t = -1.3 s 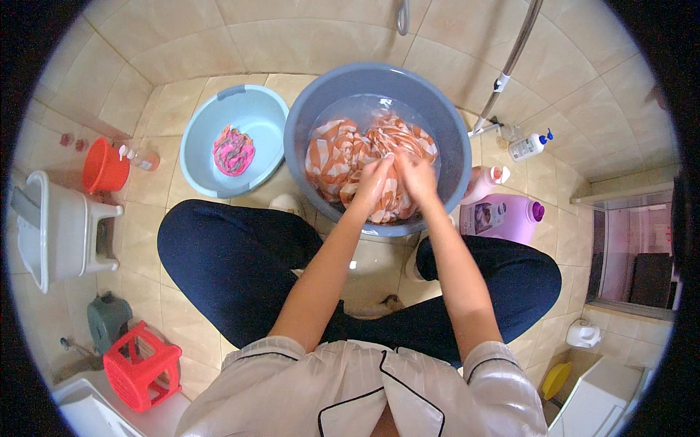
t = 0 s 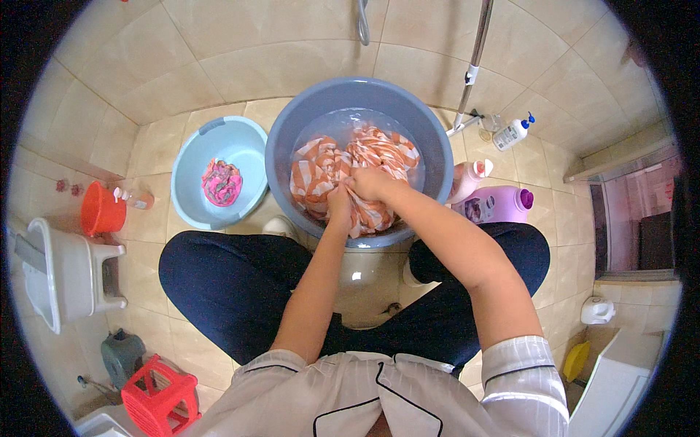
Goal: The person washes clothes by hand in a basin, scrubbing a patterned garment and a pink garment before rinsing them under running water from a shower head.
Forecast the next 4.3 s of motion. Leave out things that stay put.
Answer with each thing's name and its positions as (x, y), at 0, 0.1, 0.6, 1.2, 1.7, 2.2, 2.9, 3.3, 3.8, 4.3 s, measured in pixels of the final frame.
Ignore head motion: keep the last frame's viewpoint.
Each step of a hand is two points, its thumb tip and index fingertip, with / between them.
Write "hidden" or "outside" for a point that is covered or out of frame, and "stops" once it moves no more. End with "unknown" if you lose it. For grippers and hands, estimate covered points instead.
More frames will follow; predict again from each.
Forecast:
orange and white striped garment: (355, 175) (361, 177) (353, 168) (362, 175) (357, 175) (357, 177) (365, 158) (360, 175) (356, 169) (360, 176)
left hand: (331, 187)/(342, 188) (343, 187)/(353, 188) (353, 185)/(360, 192) (369, 193)/(377, 206) (323, 169)/(332, 178) (334, 174)/(333, 180) (304, 148)/(299, 147) (313, 168)/(309, 167) (334, 191)/(337, 185) (290, 171)/(292, 171)
right hand: (331, 187)/(343, 190) (346, 182)/(356, 187) (358, 172)/(363, 186) (373, 184)/(375, 195) (354, 188)/(356, 194) (373, 184)/(373, 188) (430, 118)/(429, 117) (374, 172)/(375, 175) (351, 193)/(353, 198) (404, 145)/(397, 151)

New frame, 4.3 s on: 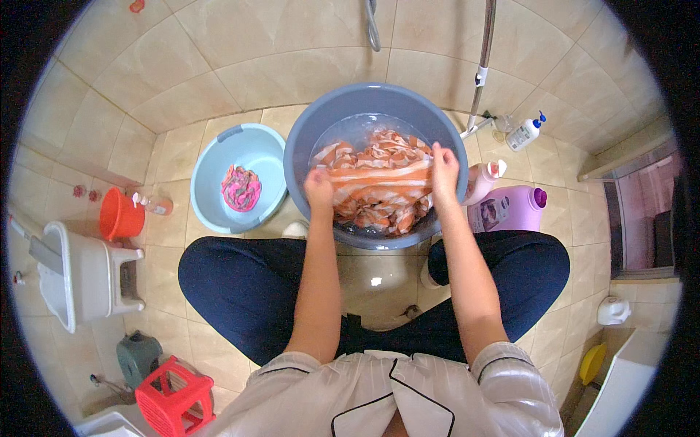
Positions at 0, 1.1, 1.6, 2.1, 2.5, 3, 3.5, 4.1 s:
orange and white striped garment: (380, 182) (371, 183) (366, 178) (386, 185) (378, 175) (387, 175) (381, 179) (371, 169)
left hand: (314, 179)/(316, 179) (359, 186)/(379, 190) (358, 190)/(365, 195) (350, 172)/(346, 172) (317, 148)/(315, 149) (343, 161)/(325, 154) (353, 198)/(343, 197) (273, 147)/(273, 143)
right hand: (419, 151)/(413, 157) (354, 201)/(361, 211) (360, 191)/(363, 204) (412, 169)/(401, 180) (404, 131)/(406, 154) (410, 148)/(412, 142) (394, 200)/(397, 197) (437, 129)/(438, 126)

